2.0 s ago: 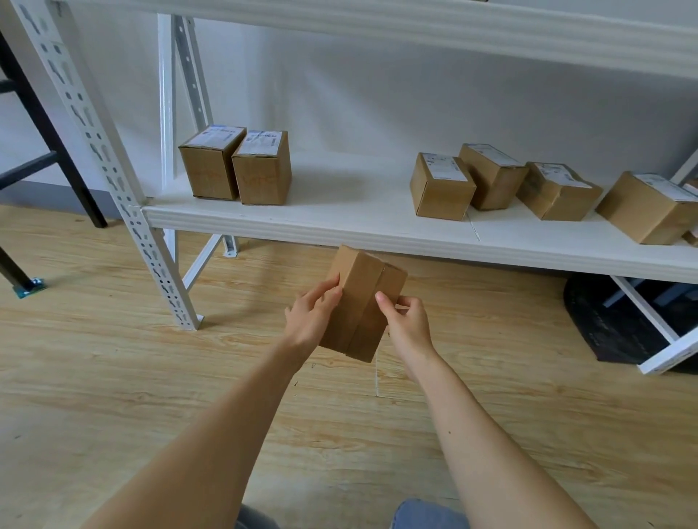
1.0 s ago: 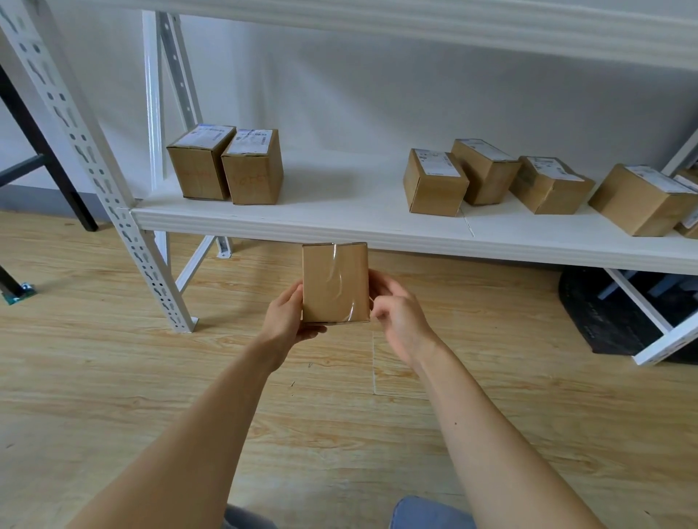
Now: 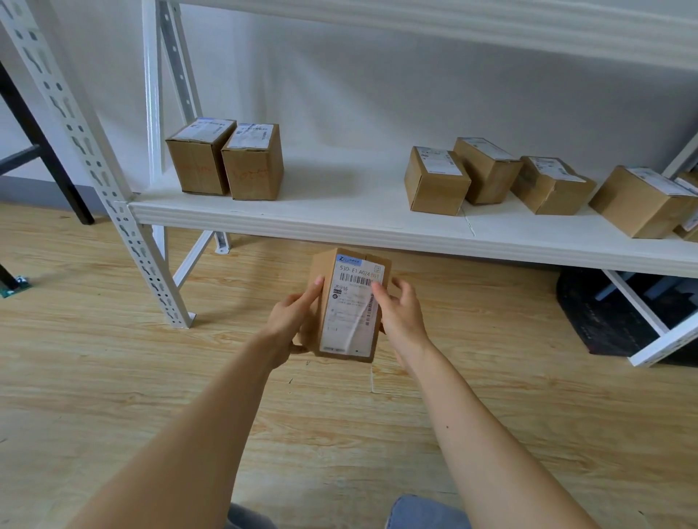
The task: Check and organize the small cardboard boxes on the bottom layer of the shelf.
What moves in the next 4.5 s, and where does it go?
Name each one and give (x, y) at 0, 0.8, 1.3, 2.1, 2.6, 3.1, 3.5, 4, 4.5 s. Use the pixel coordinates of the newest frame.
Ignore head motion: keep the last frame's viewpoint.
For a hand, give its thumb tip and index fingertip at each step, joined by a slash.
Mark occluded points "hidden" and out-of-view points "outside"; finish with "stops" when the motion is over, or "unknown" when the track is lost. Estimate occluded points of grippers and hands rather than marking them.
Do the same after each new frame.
narrow taped cardboard box with white label: (349, 304) (357, 293) (354, 297) (351, 297) (358, 298) (350, 308) (351, 309) (344, 297) (352, 307)
left hand: (326, 273)/(316, 297) (320, 302)/(336, 309) (317, 291)/(338, 303) (309, 284)/(318, 281) (319, 292)/(332, 302) (347, 293)/(333, 293) (357, 296)/(342, 292) (333, 289)/(322, 279) (351, 293)/(319, 280)
right hand: (370, 280)/(383, 279) (383, 274)/(372, 285) (369, 268)/(371, 286) (381, 273)/(380, 281) (380, 281)/(394, 275) (362, 289)/(358, 295) (350, 293)/(351, 298) (382, 277)/(380, 268) (355, 290)/(381, 286)

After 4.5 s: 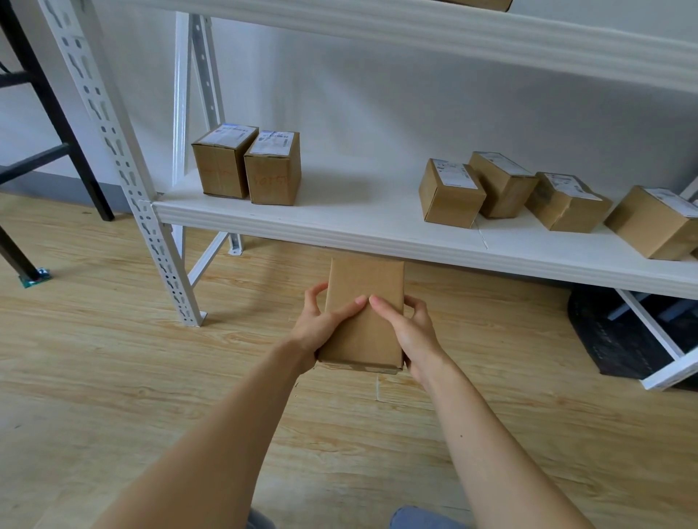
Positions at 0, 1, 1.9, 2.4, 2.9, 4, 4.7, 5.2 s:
left hand: (365, 299)/(333, 285) (359, 297)/(345, 284) (362, 295)/(356, 297) (340, 283)/(353, 311) (367, 303)/(345, 307) (366, 310)/(354, 315) (360, 318)/(338, 304) (364, 305)/(342, 295)
right hand: (369, 297)/(394, 295) (370, 296)/(381, 298) (380, 296)/(377, 304) (384, 292)/(396, 289) (377, 295)/(367, 309) (370, 307)/(367, 318) (375, 298)/(376, 304) (373, 296)/(384, 303)

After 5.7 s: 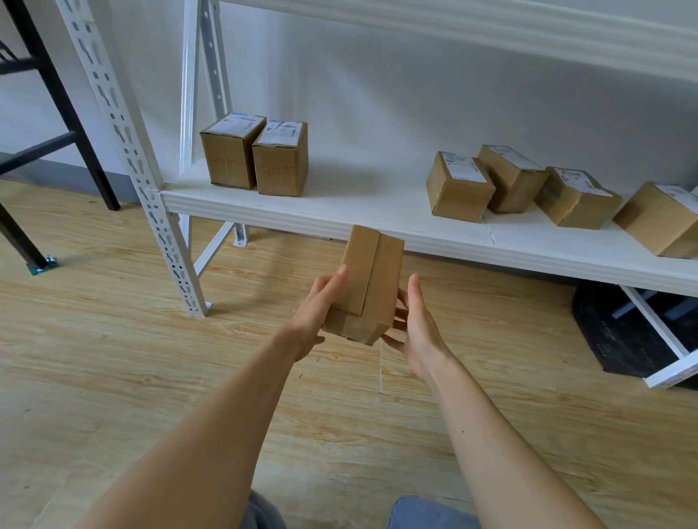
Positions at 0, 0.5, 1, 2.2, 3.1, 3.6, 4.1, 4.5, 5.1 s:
narrow taped cardboard box with white label: (365, 285) (372, 298) (362, 289) (367, 220) (336, 166) stops
wider cardboard box with white label: (459, 187) (459, 187) (459, 187) (459, 187) (459, 187) (459, 187) (459, 187) (456, 186) (440, 234)
left hand: (346, 266)/(345, 276) (367, 291)/(346, 278) (368, 294)/(344, 284) (364, 238)/(344, 213) (336, 151)/(319, 157) (380, 133)/(372, 118) (440, 172)/(425, 177) (444, 179)/(436, 185) (419, 219)/(411, 226)
right hand: (412, 271)/(379, 285) (379, 293)/(386, 290) (383, 299)/(378, 286) (378, 252)/(387, 215) (353, 154)/(349, 159) (445, 143)/(446, 144) (488, 181)/(494, 182) (477, 187)/(476, 190) (473, 227)/(470, 227)

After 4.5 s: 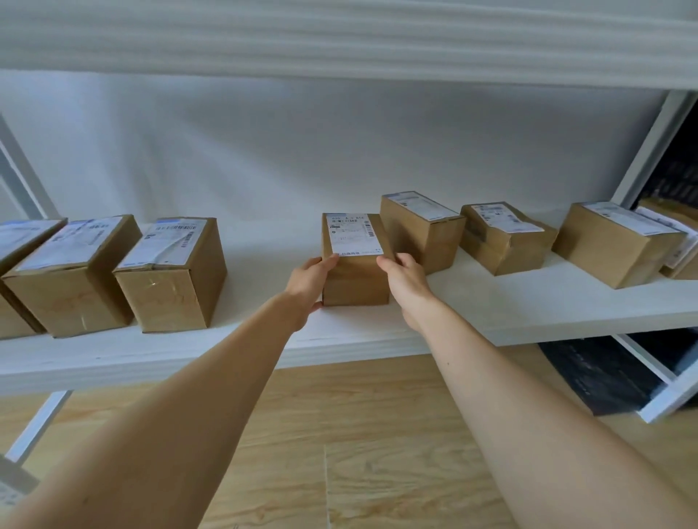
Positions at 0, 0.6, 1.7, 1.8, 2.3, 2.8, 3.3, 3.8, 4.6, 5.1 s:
wider cardboard box with white label: (356, 259) (305, 396) (239, 526) outside (226, 520) (220, 517) (251, 509) (250, 511) outside (217, 506)
left hand: (335, 254)/(332, 260) (257, 382)/(259, 381) outside/(182, 503) outside/(181, 525) outside outside outside/(179, 526) outside/(177, 493) outside/(193, 513) outside/(180, 512)
right hand: (381, 258)/(383, 257) (353, 378)/(351, 374) outside/(287, 512) outside/(281, 516) (290, 516)/(280, 509) outside/(292, 493) outside/(297, 492) outside/(291, 513) outside outside/(295, 462)

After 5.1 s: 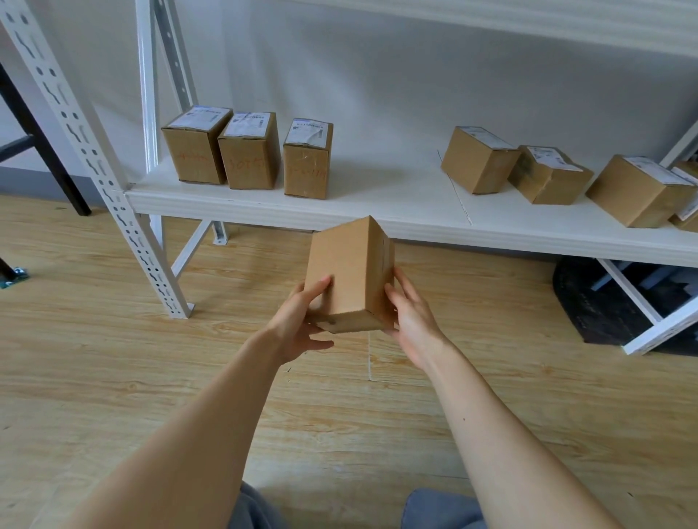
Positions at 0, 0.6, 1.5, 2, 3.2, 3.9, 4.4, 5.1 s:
wider cardboard box with white label: (350, 275) (363, 281) (353, 290) (358, 302) (358, 302) (358, 306) (361, 302) (354, 307)
left hand: (331, 278)/(321, 284) (325, 288)/(336, 294) (334, 276)/(324, 276) (357, 289)/(333, 272) (355, 284)/(345, 275) (345, 289)/(332, 275) (351, 284)/(338, 265) (348, 285)/(351, 281)
right hand: (384, 283)/(392, 265) (390, 277)/(387, 277) (389, 266)/(375, 280) (360, 289)/(359, 297) (357, 284)/(357, 293) (369, 281)/(378, 290) (369, 289)/(375, 294) (366, 286)/(369, 300)

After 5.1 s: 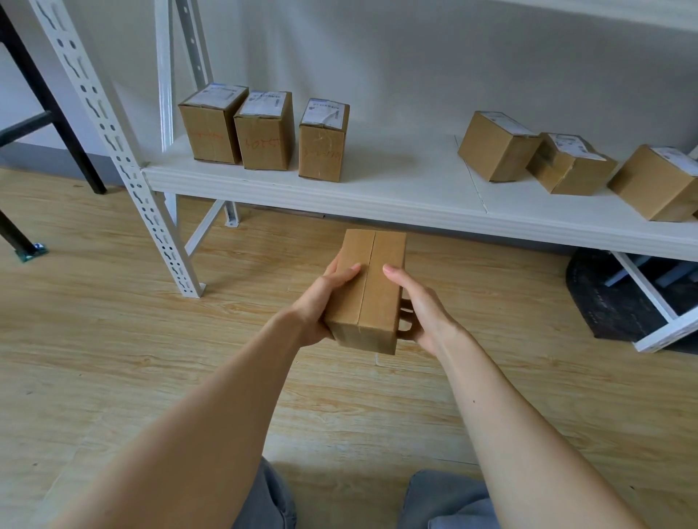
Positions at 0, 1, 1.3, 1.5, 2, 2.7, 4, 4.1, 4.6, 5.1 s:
wider cardboard box with white label: (366, 290) (373, 285) (369, 282) (368, 279) (369, 275) (374, 268) (370, 274) (370, 276) (379, 266) (394, 226)
left hand: (361, 267)/(364, 264) (366, 275)/(351, 256) (362, 255)/(351, 271) (365, 277)/(351, 273) (365, 272)/(349, 266) (373, 266)/(343, 257) (367, 271)/(352, 269) (368, 265)/(349, 265) (364, 279)/(348, 252) (382, 234)/(356, 219)
right hand: (379, 269)/(381, 284) (381, 270)/(386, 281) (407, 253)/(379, 274) (402, 245)/(376, 272) (377, 267)/(382, 273) (390, 257)/(402, 265) (374, 273)/(381, 265) (374, 269)/(380, 266) (394, 278)/(405, 255) (410, 240)/(423, 229)

